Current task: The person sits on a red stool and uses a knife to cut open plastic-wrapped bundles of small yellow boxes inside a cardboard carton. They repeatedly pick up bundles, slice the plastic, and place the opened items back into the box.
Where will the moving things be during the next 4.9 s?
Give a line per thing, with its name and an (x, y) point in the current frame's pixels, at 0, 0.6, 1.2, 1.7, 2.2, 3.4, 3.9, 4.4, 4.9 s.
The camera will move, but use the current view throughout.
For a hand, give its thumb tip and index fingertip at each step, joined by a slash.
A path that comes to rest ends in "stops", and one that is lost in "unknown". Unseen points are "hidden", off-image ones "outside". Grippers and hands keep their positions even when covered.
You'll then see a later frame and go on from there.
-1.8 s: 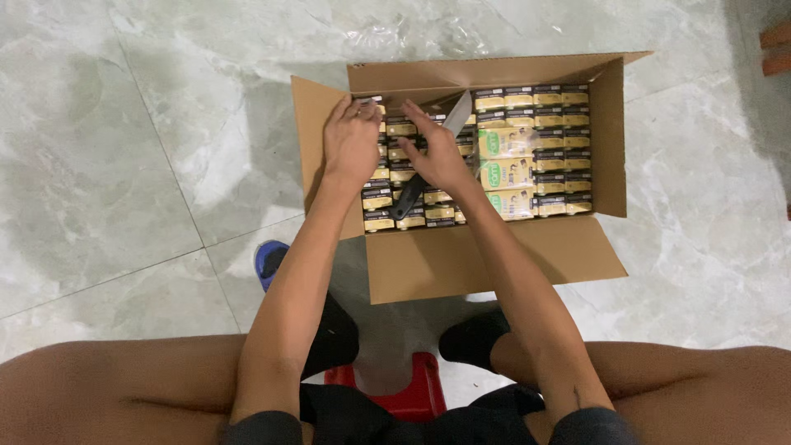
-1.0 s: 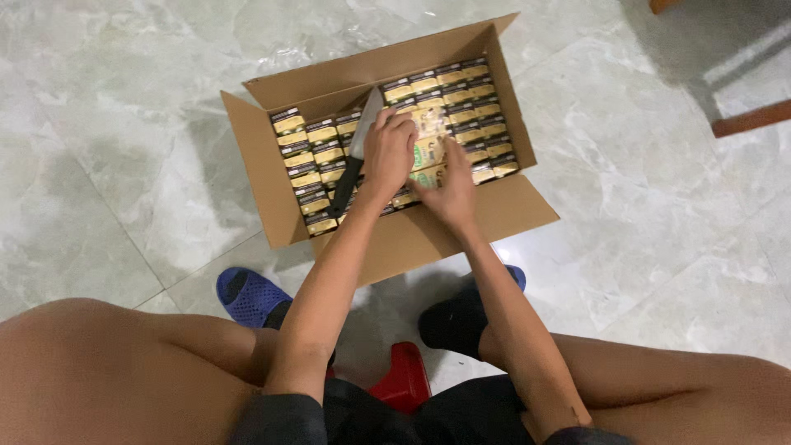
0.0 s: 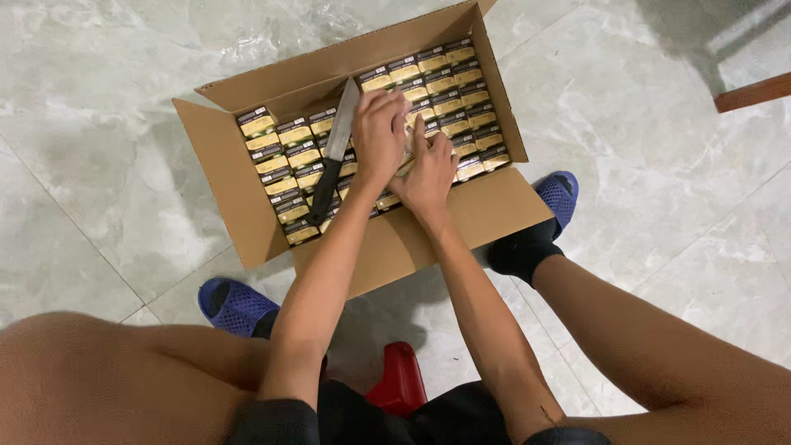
small yellow drink carton: (409, 121) (381, 117) (376, 126) (366, 150) (366, 156) (345, 143) (282, 95) (304, 96) (296, 106)
small yellow drink carton: (407, 151) (397, 148) (393, 140) (383, 171) (392, 172) (440, 136) stops
small yellow drink carton: hidden hidden (391, 166) (392, 195) (401, 199) (445, 167) stops
clear plastic bundle wrap: (408, 143) (396, 156) (389, 159) (376, 198) (386, 201) (418, 132) (411, 145) stops
left hand: (403, 107)/(407, 101) (386, 135)/(393, 137) (397, 162)/(398, 157) (361, 122)/(355, 130) (367, 123)/(360, 120) (363, 154)/(333, 106) (295, 106)/(287, 59) (297, 98)/(304, 65) (283, 127)/(294, 88)
right hand: (384, 168)/(422, 118) (388, 153)/(420, 115) (390, 153)/(413, 113) (369, 193)/(397, 142) (376, 198)/(408, 147) (377, 123)/(371, 126) (293, 165)/(296, 117) (304, 174)/(303, 130) (324, 128)/(327, 121)

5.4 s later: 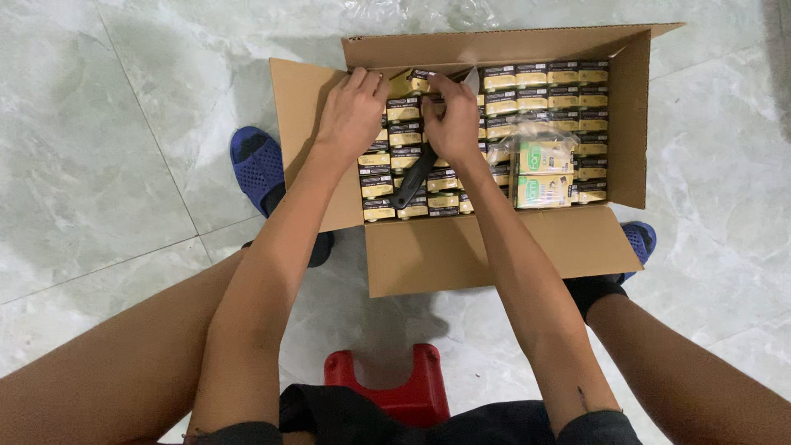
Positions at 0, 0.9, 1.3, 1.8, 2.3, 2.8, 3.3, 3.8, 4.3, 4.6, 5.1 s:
black-handled kitchen knife: (425, 153) (425, 153) (425, 153) (442, 149) (512, 167) (521, 190) (513, 203) (507, 195) (507, 196) (499, 209) (503, 205)
small yellow drink carton: (545, 157) (545, 157) (545, 157) (509, 156) (507, 143) (509, 142) (500, 138) (494, 138) (495, 141) (487, 142) (488, 138)
small yellow drink carton: (544, 190) (544, 190) (533, 189) (516, 184) (518, 163) (522, 162) (515, 157) stops
clear plastic bundle wrap: (531, 158) (531, 158) (553, 168) (514, 165) (512, 151) (513, 151) (502, 150) (495, 151) (494, 156) (490, 153) (491, 148)
left hand: (373, 107)/(383, 88) (430, 125)/(435, 109) (511, 173)/(517, 138) (420, 163)/(386, 136) (461, 186)/(450, 177) (453, 195)/(441, 195) (460, 199)/(443, 198) (459, 191)/(452, 186) (458, 196)/(451, 189) (455, 203)/(438, 205) (457, 197)/(440, 200)
right hand: (426, 99)/(429, 79) (480, 124)/(481, 121) (540, 174)/(564, 179) (481, 194)/(550, 154) (480, 181)/(535, 136) (484, 177)/(540, 140) (478, 180)/(535, 132) (475, 175)/(530, 128) (477, 177)/(527, 130) (476, 175)/(522, 124) (479, 180)/(525, 130)

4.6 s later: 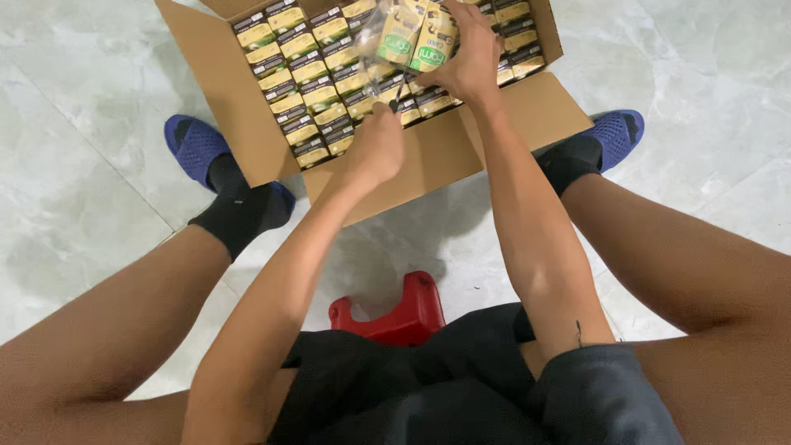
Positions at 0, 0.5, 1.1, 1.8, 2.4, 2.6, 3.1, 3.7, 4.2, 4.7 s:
black-handled kitchen knife: (400, 90) (397, 82) (399, 84) (394, 71) (391, 59) (351, 22) (362, 51) (365, 33) stops
small yellow drink carton: (400, 32) (400, 27) (405, 28) (409, 11) outside outside (417, 29) (380, 28) (434, 55) (434, 44)
small yellow drink carton: (434, 41) (436, 39) (440, 41) (448, 26) (467, 24) (471, 24) (458, 48) (427, 27) (466, 66) (470, 65)
clear plastic bundle wrap: (391, 37) (390, 33) (393, 34) (399, 16) (428, 10) (428, 18) (415, 39) (377, 33) (407, 62) (415, 36)
left hand: (396, 114)/(383, 123) (394, 106)/(383, 117) (402, 110)/(390, 116) (396, 100)/(388, 107) (398, 74)/(382, 105) (366, 40)/(361, 65) (370, 51)/(366, 73) (372, 27)/(386, 41) (401, 31)/(410, 55) (430, 83)/(428, 56)
right hand: (418, 79)/(444, 0) (423, 83)/(451, 8) (426, 82)/(455, 9) (437, 56)/(460, 3) (480, 6)/(481, 23) (484, 16)/(477, 26) (447, 71)/(468, 27) (423, 62)/outside (490, 9)/(462, 25) (491, 11)/(498, 31)

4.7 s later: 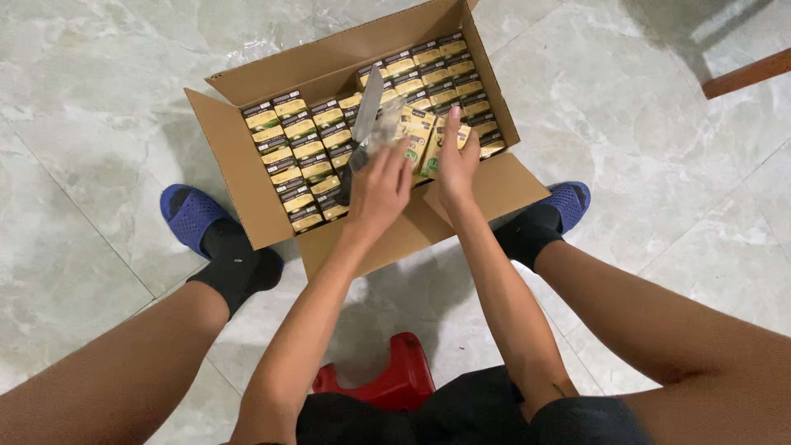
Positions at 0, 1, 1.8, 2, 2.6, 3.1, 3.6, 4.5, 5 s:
small yellow drink carton: (413, 133) (396, 167) (410, 143) (407, 145) (391, 137) (391, 148) (370, 133) (330, 79) (334, 93)
small yellow drink carton: (441, 148) (421, 169) (437, 160) (436, 159) (430, 162) (440, 162) (442, 155) (392, 150) (394, 158)
clear plastic bundle wrap: (395, 126) (407, 141) (420, 157) (419, 159) (409, 162) (412, 153) (409, 155) (383, 169) (379, 181)
left hand: (409, 162)/(407, 141) (380, 123)/(388, 152) (418, 143)/(403, 141) (413, 141)/(415, 140) (411, 142)/(405, 139) (378, 127)/(403, 137) (383, 137)/(374, 129) (331, 94)/(323, 68) (323, 116)/(324, 93)
right hand: (456, 109)/(461, 123) (439, 113)/(420, 147) (468, 109)/(428, 112) (467, 109)/(426, 112) (460, 105)/(419, 113) (460, 106)/(410, 118) (473, 103)/(422, 110) (375, 144)/(384, 136) (381, 153)/(385, 143)

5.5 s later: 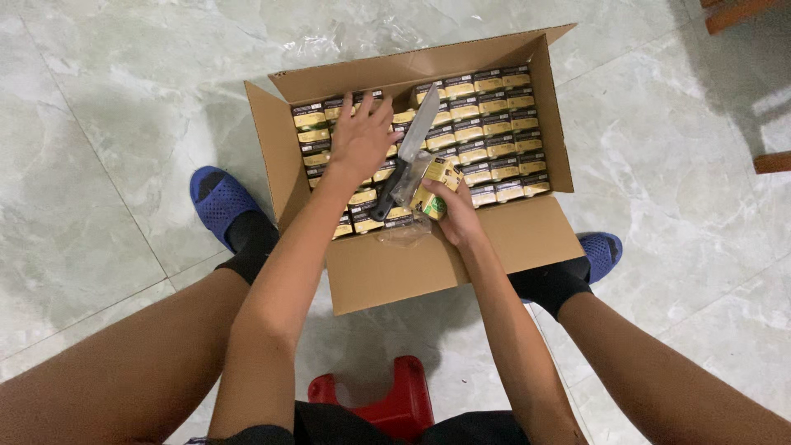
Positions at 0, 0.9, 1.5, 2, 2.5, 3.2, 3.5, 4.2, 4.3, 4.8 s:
small yellow drink carton: (436, 188) (440, 171) (435, 176) (468, 162) (451, 158) (439, 176) (451, 169) (448, 172) (448, 170) (437, 179)
clear plastic bundle wrap: (414, 200) (426, 165) (429, 156) (454, 154) (440, 146) (436, 150) (440, 149) (434, 154) (434, 152) (417, 161)
left hand: (396, 135)/(386, 110) (423, 163)/(420, 166) (416, 148)/(412, 149) (439, 170)/(440, 153) (410, 144)/(413, 138) (425, 150)/(433, 125) (449, 166)/(444, 141) (428, 137)/(429, 142) (425, 132)/(424, 137) (407, 126)/(408, 133)
right hand: (427, 183)/(433, 168) (436, 159)/(440, 163) (438, 168)/(443, 148) (475, 162)/(475, 148) (436, 165)/(432, 154) (426, 188)/(420, 173) (424, 182)/(426, 171) (425, 190)/(441, 161) (423, 191)/(440, 160) (413, 200)/(429, 169)

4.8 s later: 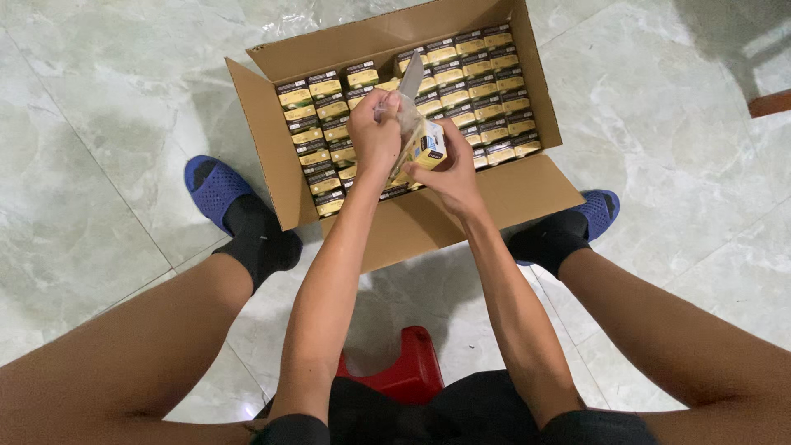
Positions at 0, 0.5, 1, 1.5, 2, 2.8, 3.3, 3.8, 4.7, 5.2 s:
small yellow drink carton: (428, 145) (409, 161) (469, 131) (476, 131) (425, 118) (387, 62) (397, 59) (400, 57) (384, 69) (384, 69)
clear plastic bundle wrap: (407, 130) (392, 117) (402, 117) (399, 21) hidden hidden hidden hidden hidden hidden
left hand: (394, 96)/(395, 104) (367, 82)/(376, 87) (378, 97)/(379, 87) (363, 33)/(375, 26) (422, 119)/(416, 103) (382, 81)/(379, 45) (378, 68)/(386, 52) (390, 69)/(398, 59) (337, 109)/(356, 76) (358, 111)/(369, 74)
right hand: (405, 168)/(418, 135) (406, 168)/(411, 127) (484, 120)/(468, 119) (483, 118)/(483, 122) (453, 115)/(438, 114) (392, 156)/(404, 111) (392, 158)/(400, 113) (395, 155)/(404, 114) (400, 151)/(403, 113) (403, 151)/(406, 114)

